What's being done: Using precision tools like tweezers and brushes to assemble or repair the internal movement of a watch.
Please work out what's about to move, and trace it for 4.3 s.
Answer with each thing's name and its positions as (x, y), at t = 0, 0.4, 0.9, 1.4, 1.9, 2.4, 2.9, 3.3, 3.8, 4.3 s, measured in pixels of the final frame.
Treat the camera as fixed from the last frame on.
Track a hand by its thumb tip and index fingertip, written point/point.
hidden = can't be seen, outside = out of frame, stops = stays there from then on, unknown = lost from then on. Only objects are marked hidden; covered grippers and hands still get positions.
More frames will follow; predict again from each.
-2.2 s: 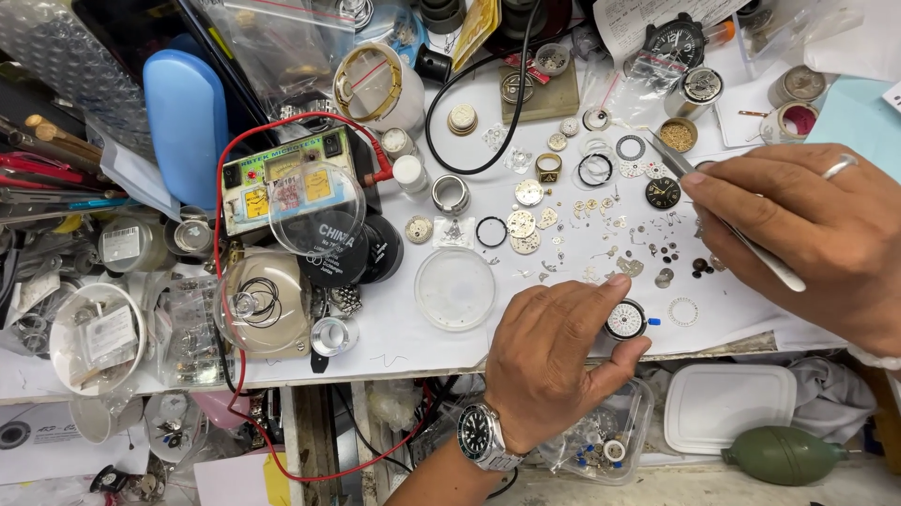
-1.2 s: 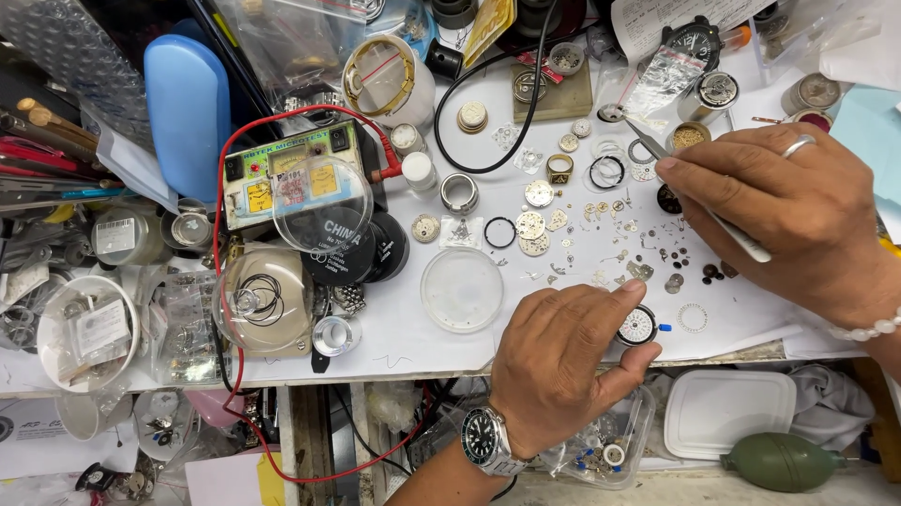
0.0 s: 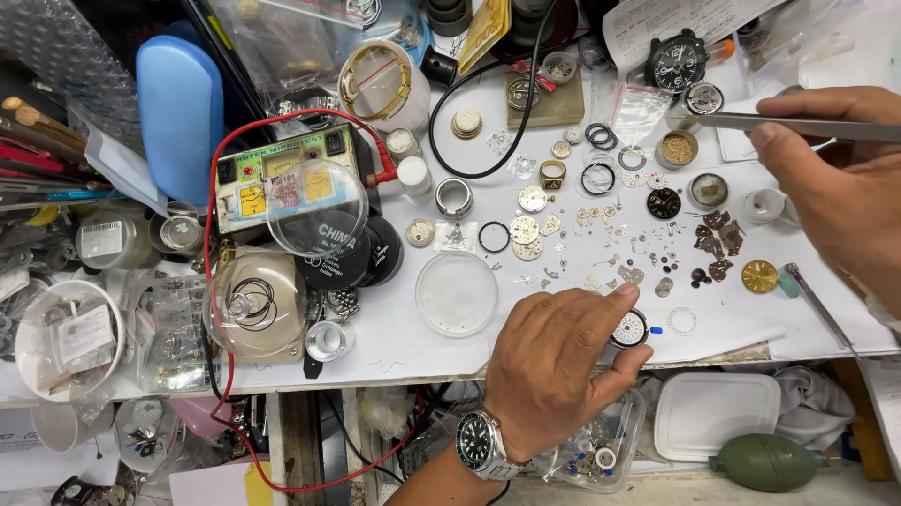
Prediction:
metal tweezers: (802, 126) (795, 110) (804, 160) (689, 199) (719, 212) (746, 228) (706, 241) (679, 224) (668, 227) (810, 246)
thin black ring: (604, 139) (604, 139) (604, 139) (604, 139) (628, 135) hidden hidden hidden hidden hidden
right hand: (760, 123)/(764, 108) (753, 103)/(750, 92) (735, 143)/(739, 113) (666, 198)/(655, 182) (704, 214)/(684, 188) (727, 232)/(716, 197) (681, 235)/(677, 219) (655, 215)/(648, 204) (640, 218)/(638, 208) (758, 223)/(763, 205)

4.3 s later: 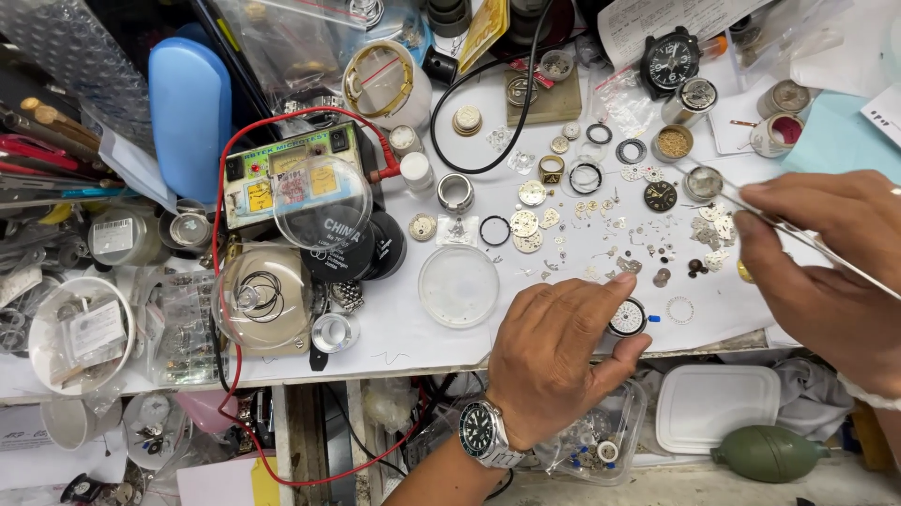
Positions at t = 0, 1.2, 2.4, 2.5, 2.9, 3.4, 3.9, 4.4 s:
metal tweezers: (795, 233) (714, 234) hidden hidden (793, 335) (782, 339) stops
left hand: (649, 328)/(625, 278) (663, 328)/(636, 280) (653, 322)/(633, 277) (653, 319)/(633, 274) (662, 327)/(639, 281) (667, 333)/(657, 286) (670, 335)/(662, 291) (670, 330)/(656, 285)
right hand: (746, 213)/(750, 194) (696, 220)/(697, 216) unknown

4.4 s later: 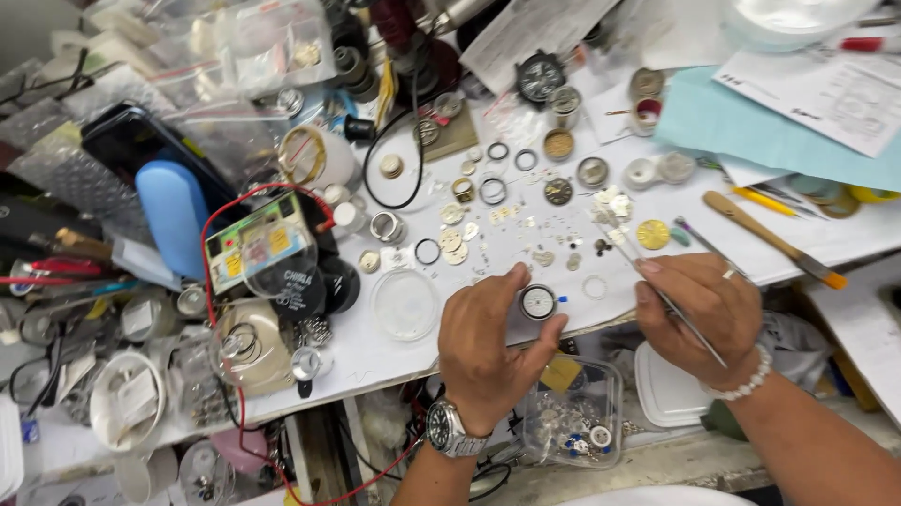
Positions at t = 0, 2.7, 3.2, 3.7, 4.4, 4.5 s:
metal tweezers: (666, 298) hidden hidden (707, 378) (641, 383) (642, 382)
clear plastic tub of watch parts: (569, 412) (569, 412) (569, 412) (572, 383) stops
left hand: (561, 310)/(518, 274) (501, 268)/(509, 271) unknown

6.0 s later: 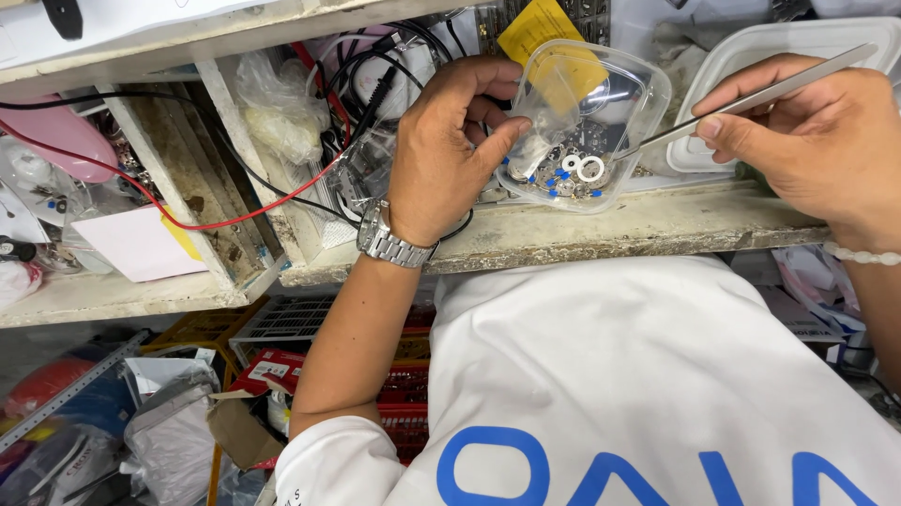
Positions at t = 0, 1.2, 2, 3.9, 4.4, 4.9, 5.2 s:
metal tweezers: (746, 103) (716, 92) (777, 124) (372, 112) (365, 95) (373, 114) (368, 99)
white watch date ring: hidden hidden (596, 75) outside outside outside outside
left hand: (519, 127)/(512, 77) (519, 133)/(517, 83) (528, 117)/(516, 69) (428, 26)/outside (410, 32)/outside (391, 52)/(414, 16) (390, 50)/(404, 19)
right hand: (698, 122)/(702, 119) (676, 113)/(736, 163) (872, 158)/(874, 147) unknown

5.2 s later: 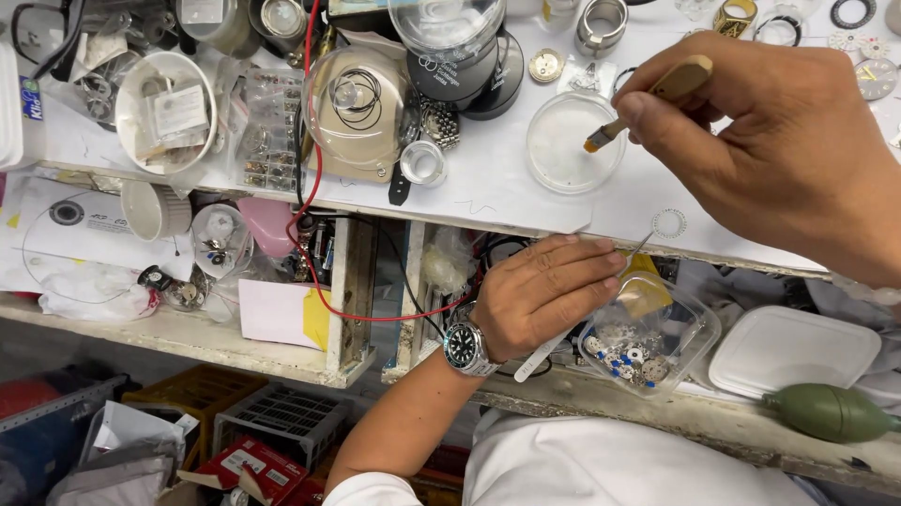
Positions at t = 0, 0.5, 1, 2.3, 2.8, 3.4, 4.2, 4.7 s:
small wooden-handled brush: (650, 103) (664, 102) (757, 185) (730, 216) (747, 205) (663, 117) (731, 176) (715, 187)
left hand: (600, 291)/(617, 284) (602, 289)/(619, 285) (612, 286)/(618, 288) (618, 284)/(615, 289) (617, 284)/(615, 289) (610, 282)/(605, 287) stops
right hand: (626, 96)/(627, 109) (636, 97)/(643, 108) (732, 179)/(724, 179) (709, 215)/(711, 216) (730, 201)/(730, 203) (641, 110)/(640, 115) (707, 172)/(714, 178) (698, 183)/(696, 182)

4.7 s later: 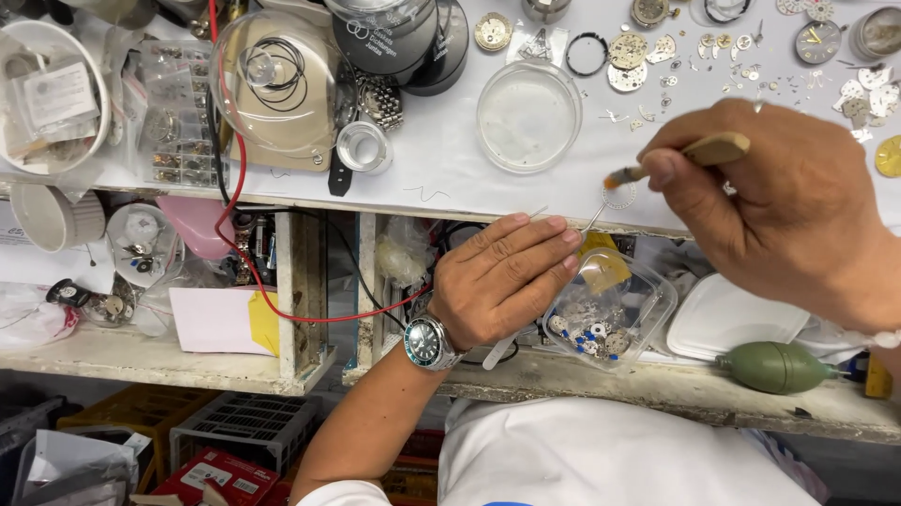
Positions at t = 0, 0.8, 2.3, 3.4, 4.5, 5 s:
metal tweezers: (542, 288) (541, 291) (509, 270) (508, 270) (506, 271) (510, 279)
small wooden-handled brush: (676, 160) (706, 175) (643, 137) (645, 164) (656, 140) hidden
white watch date ring: (619, 191) (620, 190) (588, 176) (587, 174) (585, 177) (592, 172)
left hand: (572, 262)/(572, 268) (567, 267)/(574, 268) (547, 236)/(539, 228) (538, 239)/(539, 230) (534, 244)/(535, 232) (554, 249)/(546, 243)
right hand: (659, 157)/(656, 156) (683, 170)/(685, 176) (621, 128)/(623, 137) (627, 159)/(624, 164) (638, 136)/(637, 138) unknown

